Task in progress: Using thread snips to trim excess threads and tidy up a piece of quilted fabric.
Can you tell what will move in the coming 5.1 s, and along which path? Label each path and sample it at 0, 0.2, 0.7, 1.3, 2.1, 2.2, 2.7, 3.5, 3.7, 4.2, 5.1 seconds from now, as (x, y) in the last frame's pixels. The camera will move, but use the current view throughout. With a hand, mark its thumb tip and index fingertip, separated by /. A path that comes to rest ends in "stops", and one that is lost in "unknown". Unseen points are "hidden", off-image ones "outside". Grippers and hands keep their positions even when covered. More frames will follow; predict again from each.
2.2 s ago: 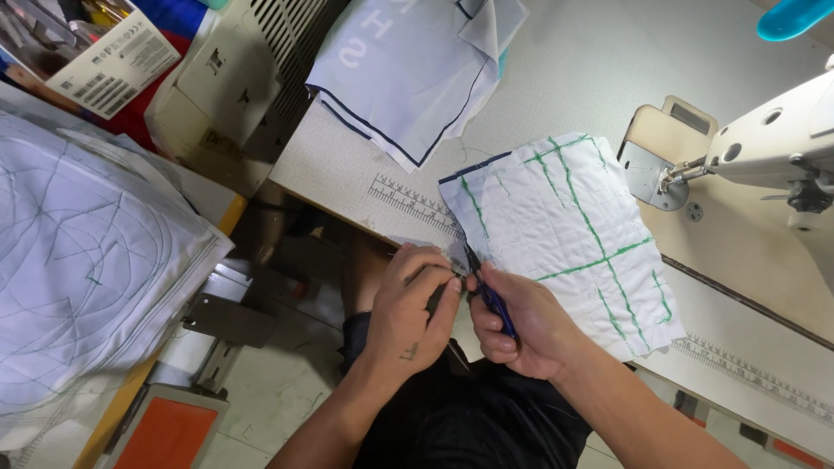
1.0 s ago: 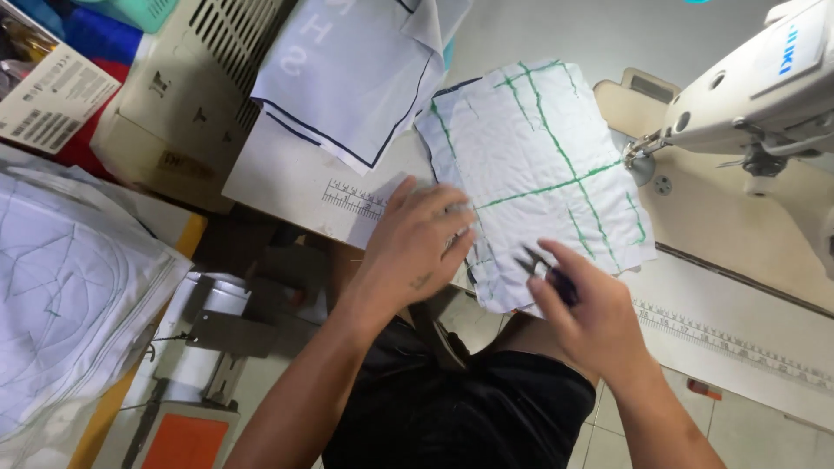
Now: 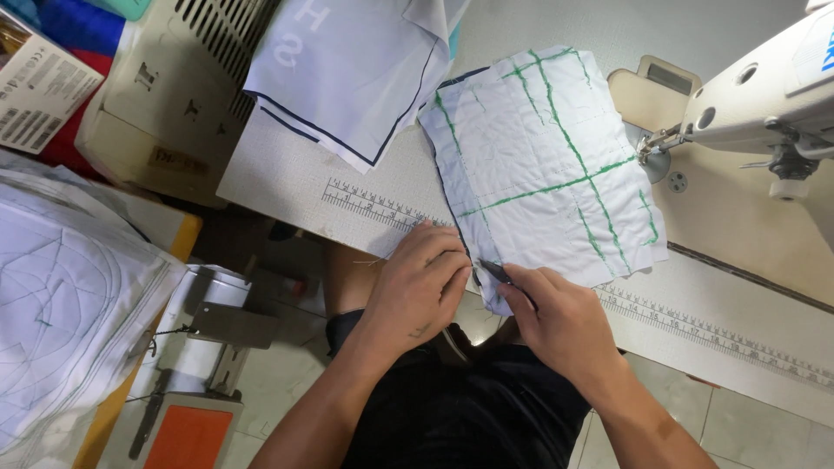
white quilted fabric square with green stitching: (543, 176) (545, 177) (545, 176) (551, 180) (549, 179) (548, 180) (548, 180) (548, 180) (549, 178) (569, 299) (523, 212)
dark blue thread snips: (506, 279) (544, 277) (533, 307) (519, 304) (526, 297) (524, 297) (502, 326) (522, 319) (629, 300) (750, 328) (752, 322)
left hand: (467, 262)/(466, 272) (469, 294)/(451, 308) (496, 296)/(494, 296) (490, 296)/(489, 294) (495, 323)/(481, 346) (490, 333)/(489, 345) (468, 335)/(474, 343) (474, 357)/(428, 382) (564, 330)/(571, 319) (557, 400)/(597, 387) (520, 228)/(503, 170)
right hand: (505, 290)/(505, 272) (534, 287)/(542, 261) (528, 320)/(534, 294) (516, 316)/(518, 295) (520, 311)/(530, 287) (520, 310)/(529, 287) (499, 337)/(509, 313) (521, 332)/(531, 307) (616, 311)/(635, 285) (779, 327)/(752, 310) (778, 328)/(744, 300)

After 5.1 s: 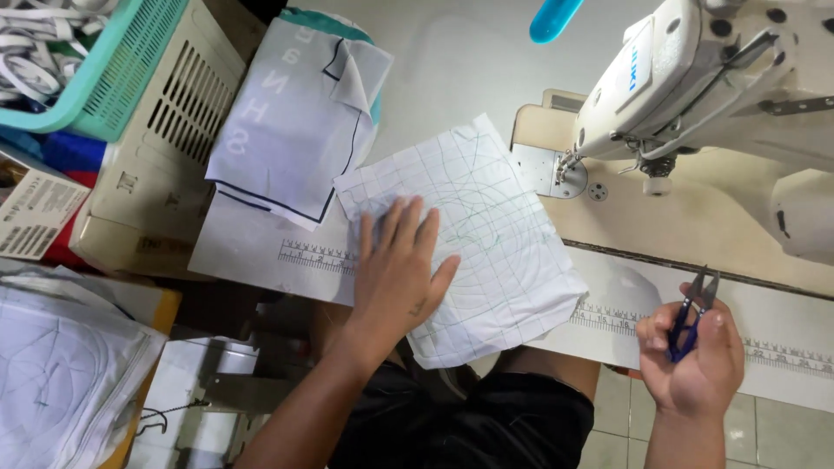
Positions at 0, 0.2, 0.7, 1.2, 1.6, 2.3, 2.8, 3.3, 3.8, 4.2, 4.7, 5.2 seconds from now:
dark blue thread snips: (692, 313) (671, 313) (568, 316) (572, 314) (558, 294) (470, 236) (580, 235) (558, 245) (528, 263) (384, 297) (389, 284) (362, 272)
left hand: (456, 258)/(434, 210) (468, 242)/(466, 222) (482, 350)/(471, 365) (422, 234)/(419, 211) (428, 221)/(429, 228) (425, 217)/(423, 226) outside (366, 285)/(348, 263) (363, 297)/(365, 294) (358, 297)/(360, 301) (349, 273)/(347, 265) (350, 270)/(350, 270)
right hand: (713, 314)/(682, 292) (678, 311)/(670, 296) (557, 327)/(566, 295) (561, 327)/(568, 295) (547, 309)/(559, 277) (471, 246)/(475, 230) (571, 242)/(581, 222) (548, 251)/(560, 227) (519, 265)/(524, 242) (391, 312)/(394, 293) (390, 297)/(394, 277) (373, 285)/(372, 271)

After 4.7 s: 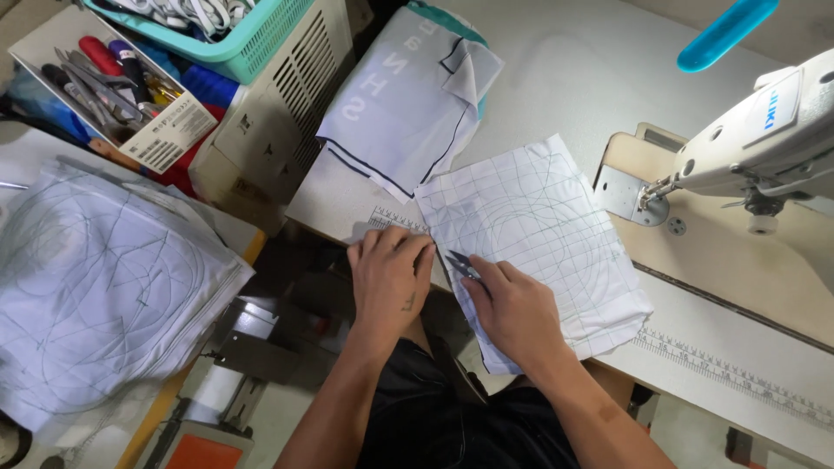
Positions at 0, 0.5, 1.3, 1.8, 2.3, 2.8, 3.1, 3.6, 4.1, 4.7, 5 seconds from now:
white quilted fabric square with green stitching: (533, 250) (533, 250) (533, 250) (533, 250) (533, 250) (533, 250) (533, 250) (533, 250) (533, 250) (528, 249) (517, 256)
dark blue thread snips: (467, 268) (444, 252) (450, 216) (457, 217) (481, 203) (485, 202) (530, 322) (523, 358) (519, 360) (683, 367) (667, 328)
left hand: (433, 249)/(430, 242) (432, 248)/(431, 248) (429, 199)/(420, 212) (416, 204)/(415, 213) (480, 308)/(463, 336) (471, 339)/(473, 353) (479, 340)/(480, 354) (476, 327)/(480, 343) (492, 358)/(462, 386) (603, 336)/(612, 291) (611, 287)/(619, 273)
right hand: (467, 280)/(471, 263) (454, 265)/(452, 254) (451, 227)/(454, 213) (451, 217)/(452, 209) (476, 213)/(480, 193) (479, 212)/(482, 191) (527, 340)/(530, 307) (520, 373)/(523, 341) (519, 372)/(522, 347) (675, 373)/(690, 354) (656, 328)/(673, 311)

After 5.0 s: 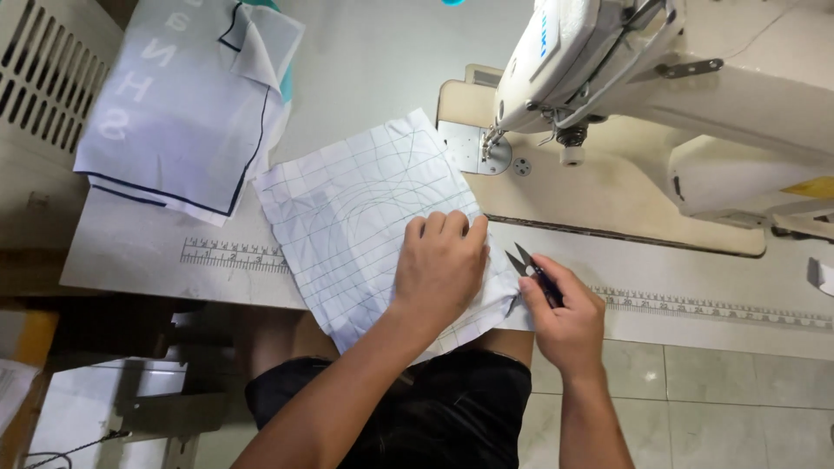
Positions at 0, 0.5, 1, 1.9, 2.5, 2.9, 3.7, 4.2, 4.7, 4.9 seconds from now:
dark blue thread snips: (534, 274) (530, 272) (524, 257) (506, 251) (508, 248) (518, 236) (540, 241) (535, 242) (517, 236) (522, 236)
left hand: (476, 248)/(480, 232) (478, 237)/(480, 235) (477, 227)/(481, 230) (478, 223)/(477, 234) (473, 191)/(476, 189) (473, 191)/(479, 189) (477, 203)/(484, 201) (483, 213)/(492, 202) (480, 204)/(483, 199) (482, 204)/(485, 199)
right hand: (525, 276)/(536, 255) (520, 278)/(530, 257) (517, 265)/(525, 242) (505, 254)/(503, 240) (509, 251)/(507, 236) (512, 242)/(514, 226) (528, 244)/(537, 224) (523, 246)/(533, 226) (511, 242)/(515, 225) (518, 244)/(521, 225)

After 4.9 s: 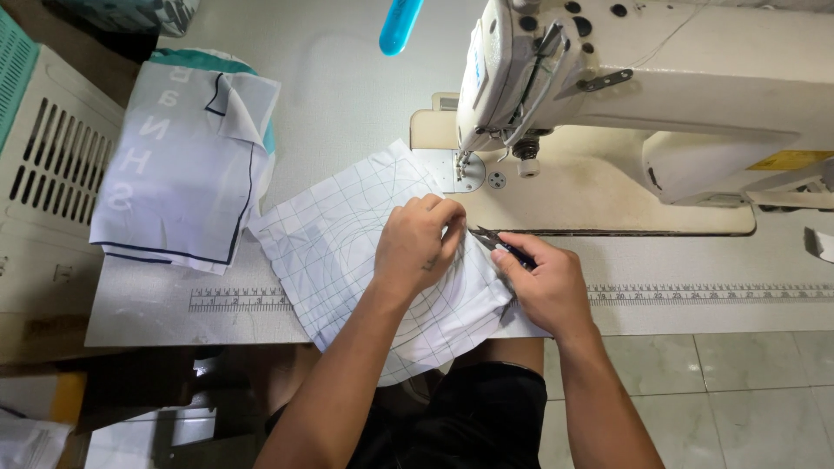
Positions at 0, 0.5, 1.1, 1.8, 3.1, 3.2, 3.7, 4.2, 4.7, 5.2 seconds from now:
dark blue thread snips: (502, 248) (496, 248) (495, 247) (488, 235) (490, 232) (486, 232) (485, 234) (514, 217) (489, 225) (498, 230)
left hand: (460, 222)/(463, 217) (460, 222)/(462, 218) (459, 221)/(462, 218) (457, 208)/(460, 212) (447, 216)/(454, 214) (445, 220)/(454, 213) (437, 224)/(451, 207) (453, 227)/(453, 205) (439, 207)/(443, 196) (423, 193)/(433, 190)
right hand: (499, 255)/(500, 237) (494, 254)/(495, 237) (495, 252)/(489, 239) (487, 242)/(485, 229) (487, 239)/(488, 223) (484, 239)/(485, 221) (481, 237)/(480, 223) (511, 217)/(511, 206) (483, 231)/(487, 213) (489, 237)/(495, 221)

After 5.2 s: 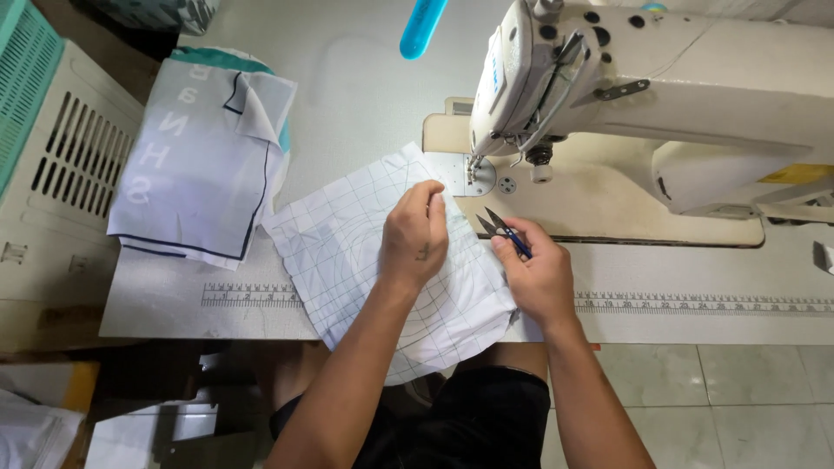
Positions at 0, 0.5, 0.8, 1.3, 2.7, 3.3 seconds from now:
dark blue thread snips: (506, 233) (510, 234) (511, 245) (449, 243) (484, 227) (475, 217)
left hand: (433, 195)/(443, 193) (409, 208)/(416, 213) (410, 231)/(413, 235) (419, 230)/(422, 235) (427, 235)/(424, 245) (426, 236)/(425, 245)
right hand: (497, 241)/(503, 224) (500, 241)/(507, 223) (496, 250)/(503, 228) (453, 249)/(447, 234) (470, 228)/(482, 229) (467, 215)/(476, 222)

